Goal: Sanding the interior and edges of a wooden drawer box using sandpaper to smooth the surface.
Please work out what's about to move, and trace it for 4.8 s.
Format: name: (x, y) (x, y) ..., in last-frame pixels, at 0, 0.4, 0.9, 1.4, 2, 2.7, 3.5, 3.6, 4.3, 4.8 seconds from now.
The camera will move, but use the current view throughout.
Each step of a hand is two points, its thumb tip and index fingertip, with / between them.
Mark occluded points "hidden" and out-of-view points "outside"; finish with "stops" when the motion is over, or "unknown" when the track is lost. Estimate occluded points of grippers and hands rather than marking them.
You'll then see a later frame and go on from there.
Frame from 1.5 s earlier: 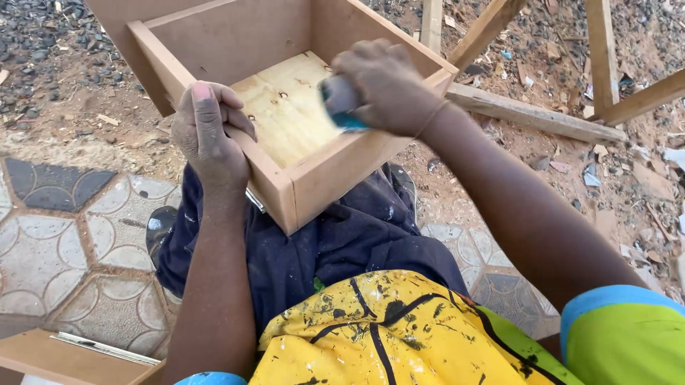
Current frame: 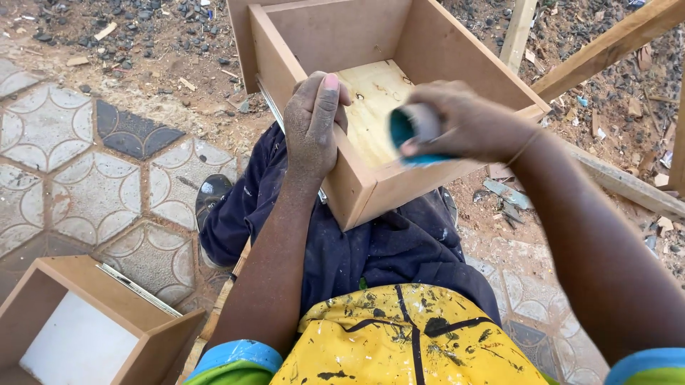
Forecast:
folded teal-backed sandpaper: (415, 133) (385, 148) (385, 143) (383, 150) (380, 151) (446, 127) (479, 136) (490, 122) (401, 151) (415, 143)
left hand: (330, 81)/(349, 106) (335, 86)/(353, 113) (333, 89)/(352, 118) (331, 86)/(348, 105) (329, 88)/(345, 106) (334, 83)/(351, 105) (338, 86)/(352, 118) (342, 85)/(353, 115) stops
right hand: (410, 156)/(411, 117) (373, 177)/(380, 130) (368, 173)/(381, 130) (380, 149)/(392, 148) (387, 144)/(381, 136) (442, 133)/(449, 105) (477, 123)/(473, 105) (493, 125)/(492, 95) (388, 190)/(394, 133) (403, 181)/(413, 127)

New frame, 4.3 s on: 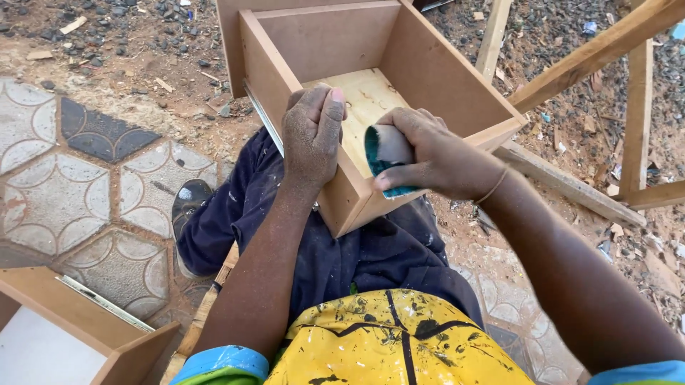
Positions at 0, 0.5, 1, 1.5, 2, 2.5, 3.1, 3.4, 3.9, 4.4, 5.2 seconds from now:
wooden drawer with plywood bottom: (362, 94) (353, 91) (350, 93) (353, 95) (354, 95) (358, 95) (353, 98) (346, 94) (351, 92) (362, 94) (367, 98)
folded teal-backed sandpaper: (387, 156) (401, 149) (431, 134) (437, 123) (431, 124) (469, 111) (395, 162) (436, 135) (407, 151) (366, 169) (425, 134)
left hand: (336, 90)/(344, 122) (338, 91)/(345, 123) (331, 95)/(339, 131) (326, 92)/(338, 128) (326, 90)/(338, 125) (334, 90)/(344, 127) (332, 92)/(342, 126) (331, 93)/(344, 124) (332, 93)/(342, 126) (336, 95)/(338, 127) (335, 100)/(335, 141)
right hand: (376, 194)/(380, 138) (390, 185)/(398, 133) (420, 164)/(423, 123) (438, 140)/(444, 133) (438, 136)/(433, 130) (460, 110)/(477, 95) (385, 194)/(391, 147) (424, 163)/(430, 133) (397, 184)/(402, 142) (355, 204)/(356, 150) (421, 160)/(424, 128)

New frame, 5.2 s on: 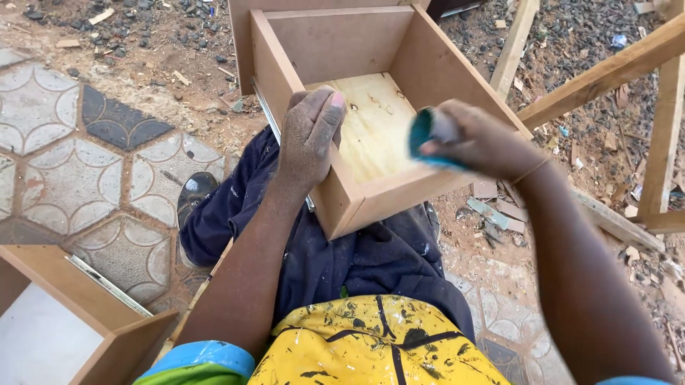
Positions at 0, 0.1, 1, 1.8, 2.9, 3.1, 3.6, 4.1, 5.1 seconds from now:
wooden drawer with plywood bottom: (372, 96) (372, 98) (369, 90) (381, 88) (380, 85) (378, 86) (373, 84) (367, 90) (363, 97)
folded teal-backed sandpaper: (432, 137) (451, 132) (435, 138) (350, 197) (391, 157) (441, 146) (454, 137) (475, 127) (492, 139)
left hand: (340, 95)/(339, 136) (341, 93)/(340, 131) (337, 88)/(339, 131) (340, 96)/(340, 138) (345, 92)/(344, 132) (346, 91)/(344, 132) (340, 92)/(342, 128) (347, 97)/(348, 123) (383, 109)/(371, 136)
right hand: (426, 163)/(433, 132) (447, 142)/(455, 133) (432, 150)/(442, 156) (334, 198)/(357, 157) (389, 160)/(387, 165) (447, 145)/(444, 156) (461, 143)/(455, 146) (472, 131)/(478, 118) (465, 140)/(502, 142)

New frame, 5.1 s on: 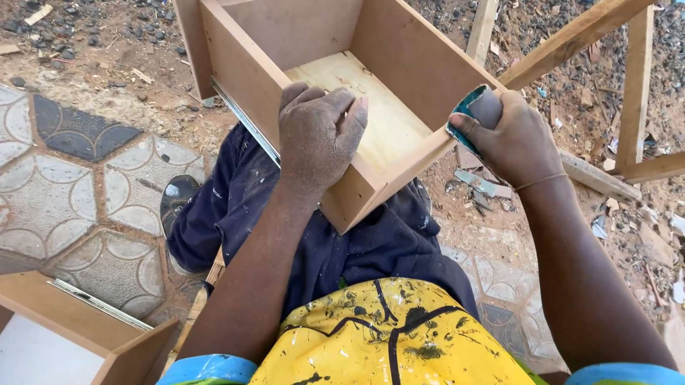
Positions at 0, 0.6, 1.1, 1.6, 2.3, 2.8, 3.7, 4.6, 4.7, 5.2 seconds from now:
wooden drawer with plywood bottom: (340, 86) (340, 84) (334, 81) (330, 83) (334, 81) (340, 80) (348, 78) (351, 86) (347, 85) (365, 77)
folded teal-backed sandpaper: (474, 115) (439, 177) (464, 156) (459, 156) (501, 128) (499, 104) (429, 117) (391, 154) (440, 130) (470, 101)
left hand: (363, 96)/(353, 126) (374, 124)/(361, 154) (370, 120)/(360, 154) (368, 117)/(360, 150) (369, 120)/(359, 153) (366, 121)/(353, 154) (327, 108)/(336, 149) (340, 105)/(336, 149) (334, 105)/(331, 149) (336, 110)/(330, 151)
right hand: (448, 119)/(484, 117) (410, 174)/(432, 165) (432, 148)/(472, 153) (428, 147)/(470, 152) (477, 113)/(511, 137) (481, 89)/(510, 93) (439, 124)/(425, 124) (391, 173)/(378, 121) (428, 130)/(435, 102) (451, 101)/(470, 81)

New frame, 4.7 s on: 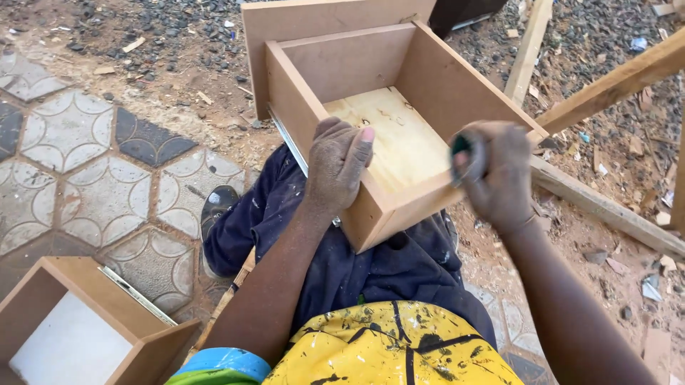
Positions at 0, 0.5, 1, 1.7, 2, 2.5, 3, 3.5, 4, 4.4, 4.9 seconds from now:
wooden drawer with plywood bottom: (380, 112) (396, 106) (394, 104) (391, 113) (394, 111) (396, 111) (397, 112) (387, 112) (388, 113) (386, 113) (392, 120)
folded teal-backed sandpaper: (467, 158) (499, 134) (433, 156) (389, 166) (393, 163) (392, 157) (398, 149) (401, 151) (402, 146) (406, 141) (457, 105)
left hand: (367, 129)/(361, 168) (368, 133)/(360, 169) (371, 127)/(359, 164) (333, 119)/(328, 95) (345, 140)/(344, 123) (363, 152)/(365, 143) (329, 82)/(332, 76) (373, 164)/(331, 133) (359, 154)/(329, 136) (412, 238)/(375, 186) (379, 91)/(360, 124)
right hand: (455, 157)/(464, 132) (479, 132)/(500, 114) (459, 152)/(428, 160) (397, 163)/(380, 166) (400, 161)/(383, 162) (397, 156)/(384, 154) (405, 149)/(395, 149) (403, 152)/(389, 153) (405, 149)/(389, 149) (407, 146)/(391, 147) (439, 107)/(457, 74)

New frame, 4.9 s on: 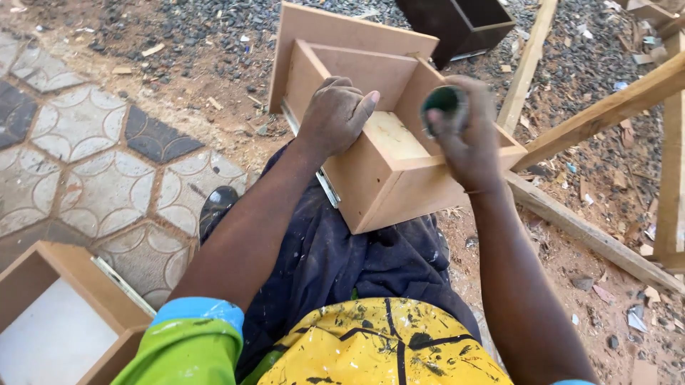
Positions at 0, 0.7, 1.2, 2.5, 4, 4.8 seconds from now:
wooden drawer with plywood bottom: (383, 123) (359, 111) (353, 109) (351, 109) (352, 111) (368, 112)
folded teal-backed sandpaper: (443, 110) (463, 196) (485, 188) (480, 190) (473, 178) (498, 141)
left hand: (373, 95)/(353, 125) (446, 162)/(396, 133) (449, 164)/(404, 135) (449, 165)/(406, 133) (444, 164)/(397, 134) (407, 127)/(384, 141)
right hand: (427, 111)/(444, 82) (436, 191)/(477, 185) (459, 172)/(505, 176) (453, 179)/(484, 184) (455, 163)/(500, 166) (488, 129)/(491, 138)

